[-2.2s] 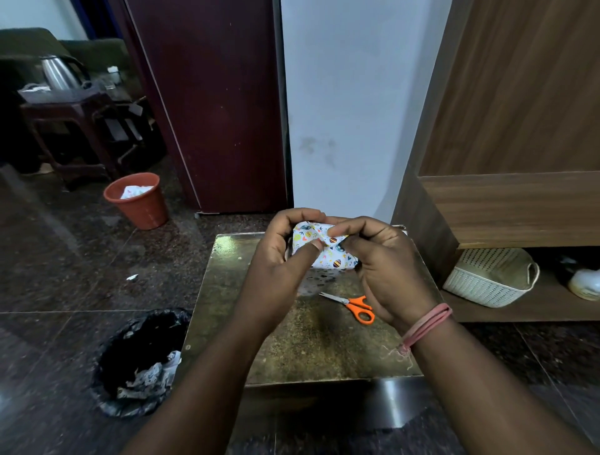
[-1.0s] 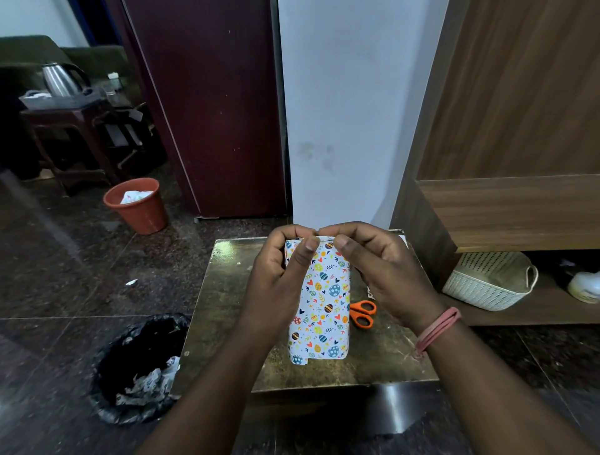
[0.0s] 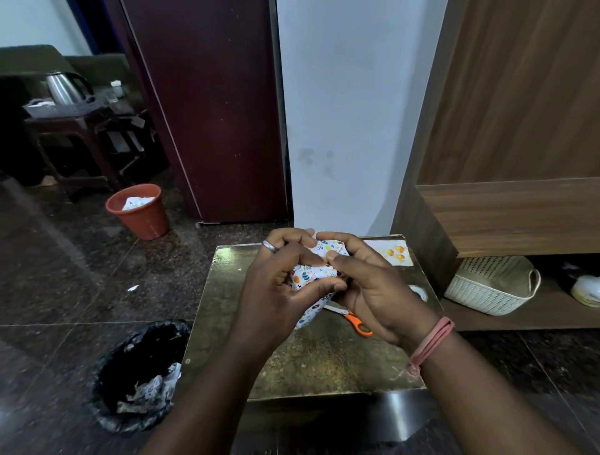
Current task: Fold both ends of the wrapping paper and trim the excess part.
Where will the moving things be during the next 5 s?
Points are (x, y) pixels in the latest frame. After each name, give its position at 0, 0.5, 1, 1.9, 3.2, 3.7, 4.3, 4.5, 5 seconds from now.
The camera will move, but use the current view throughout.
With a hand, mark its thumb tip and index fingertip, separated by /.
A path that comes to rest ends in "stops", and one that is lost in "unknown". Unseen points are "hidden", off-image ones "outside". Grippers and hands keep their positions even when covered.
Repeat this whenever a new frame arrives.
box wrapped in patterned gift paper: (315, 279) (315, 260) (316, 259) (316, 257) (297, 275) (291, 281) (300, 291) (307, 306) (306, 301)
left hand: (342, 281)/(323, 265) (314, 260)/(285, 218) (302, 269)/(291, 229) (312, 275)/(298, 236) (303, 329)/(275, 258) (296, 326)/(278, 267) (299, 333)/(277, 272) (304, 353)/(257, 280) (311, 318)/(277, 265)
right hand: (326, 254)/(313, 237) (322, 263)/(321, 228) (324, 267)/(329, 226) (324, 273)/(326, 236) (319, 307)/(314, 262) (304, 321)/(321, 260) (314, 329)/(324, 292) (318, 342)/(329, 302) (323, 349)/(309, 290)

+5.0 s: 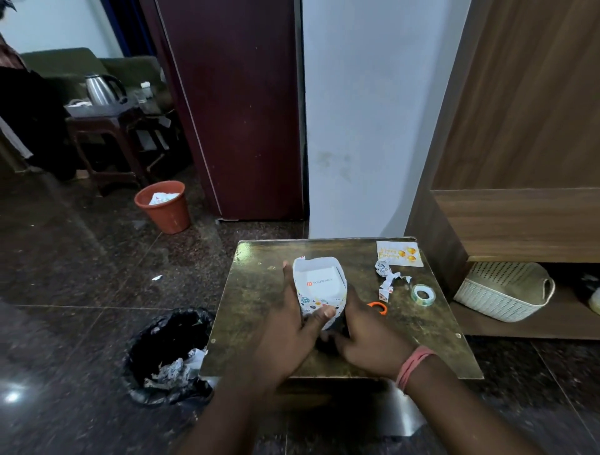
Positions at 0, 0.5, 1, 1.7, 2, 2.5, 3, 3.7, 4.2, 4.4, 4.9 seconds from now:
left hand: (325, 306)/(296, 258) (329, 289)/(312, 261) (310, 283)/(320, 268) (308, 283)/(319, 292) (305, 286)/(310, 276) (304, 284)/(309, 275) (307, 270)/(300, 279) (310, 278)/(304, 269) (309, 289)/(317, 283) (310, 290)/(320, 281) (305, 269)/(303, 265)
right hand: (334, 335)/(324, 283) (321, 282)/(331, 296) (321, 291)/(323, 287) (318, 290)/(328, 293) (321, 285)/(347, 288) (330, 270)/(347, 301) (334, 315)/(328, 285) (325, 284)/(333, 271) (325, 288)/(326, 288) (326, 289)/(329, 289) (328, 284)/(345, 279)

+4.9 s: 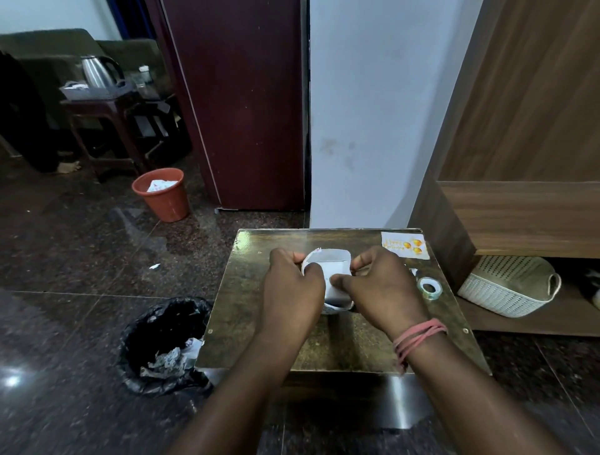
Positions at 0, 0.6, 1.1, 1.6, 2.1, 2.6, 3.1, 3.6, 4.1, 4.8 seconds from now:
box wrapped in patterned gift paper: (330, 282) (331, 289) (329, 291) (332, 290) (330, 287) (327, 287) (325, 287) (325, 288) (324, 290) (326, 295)
left hand: (310, 258)/(307, 255) (312, 269)/(316, 261) (327, 252)/(309, 260) (308, 246)/(311, 274) (305, 260)/(314, 269) (314, 297)/(317, 279) (318, 275)/(316, 280) (316, 271)/(313, 242) (314, 267)/(317, 260) (310, 268)/(319, 267)
right hand: (333, 275)/(351, 270) (350, 267)/(343, 273) (341, 265)/(346, 271) (346, 269)/(348, 270) (345, 270)/(346, 271) (339, 277)/(338, 287) (338, 280)/(340, 275) (336, 279)/(339, 241) (336, 282)/(329, 254) (337, 283)/(336, 270)

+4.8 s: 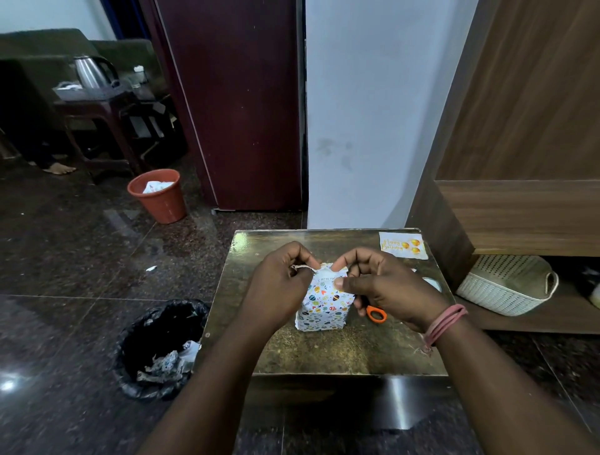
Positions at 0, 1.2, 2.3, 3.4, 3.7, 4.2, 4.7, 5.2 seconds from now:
box wrapped in patterned gift paper: (324, 297) (323, 261) (322, 253) (314, 253) (321, 254) (322, 254) (315, 263) (301, 268)
left hand: (307, 270)/(317, 269) (313, 266)/(313, 234) (320, 280)/(305, 215) (323, 274)/(314, 201) (322, 279)/(317, 205) (321, 280)/(325, 210) (326, 264)/(307, 223) (288, 245)/(306, 254)
right hand: (335, 285)/(334, 272) (330, 280)/(334, 251) (335, 260)/(339, 227) (335, 241)/(345, 244) (358, 259)/(351, 251) (330, 257)/(343, 266) (363, 226)/(361, 227) (313, 303)/(312, 240)

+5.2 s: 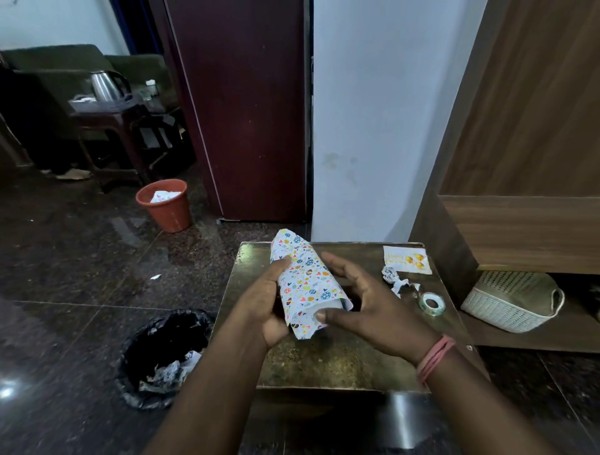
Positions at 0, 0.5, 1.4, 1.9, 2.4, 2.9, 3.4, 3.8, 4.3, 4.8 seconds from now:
box wrapped in patterned gift paper: (307, 281) (307, 286) (307, 282) (304, 283) (305, 283) (290, 263) (294, 273) (306, 278) (325, 270) (343, 277)
left hand: (294, 259)/(312, 267) (300, 260)/(315, 272) (304, 258)/(317, 267) (301, 259)/(312, 266) (297, 259)/(310, 269) (296, 252)/(305, 257) (282, 249)/(296, 255) (301, 250)/(313, 258) (303, 255)/(307, 226) (327, 273)/(334, 244)
right hand: (318, 316)/(318, 254) (321, 322)/(314, 268) (328, 321)/(316, 269) (325, 315)/(315, 270) (312, 315)/(334, 251) (302, 295)/(329, 319) (337, 276)/(336, 267) (334, 300)/(322, 263) (351, 279)/(346, 250) (360, 279)/(351, 250)

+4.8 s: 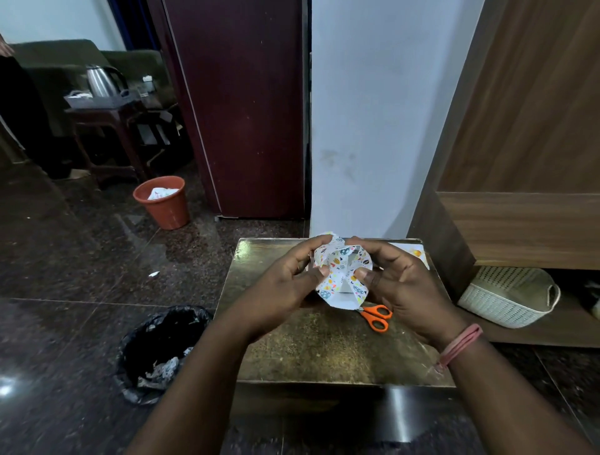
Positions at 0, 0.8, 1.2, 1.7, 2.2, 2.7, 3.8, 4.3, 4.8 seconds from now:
box wrapped in patterned gift paper: (341, 272) (340, 267) (337, 273) (331, 285) (337, 288) (336, 291) (333, 298) (344, 286) (343, 289)
left hand: (325, 269)/(332, 239) (330, 257)/(331, 246) (329, 259)/(333, 249) (324, 258)/(334, 248) (299, 244)/(330, 228) (302, 242)/(338, 239) (322, 260)/(332, 251) (341, 294)/(325, 254) (350, 289)/(349, 259)
right hand: (358, 274)/(349, 246) (351, 266)/(340, 245) (350, 266)/(343, 251) (343, 259)/(338, 247) (359, 254)/(353, 244) (354, 261)/(348, 247) (344, 263)/(341, 253) (358, 254)/(360, 243) (364, 258)/(360, 252)

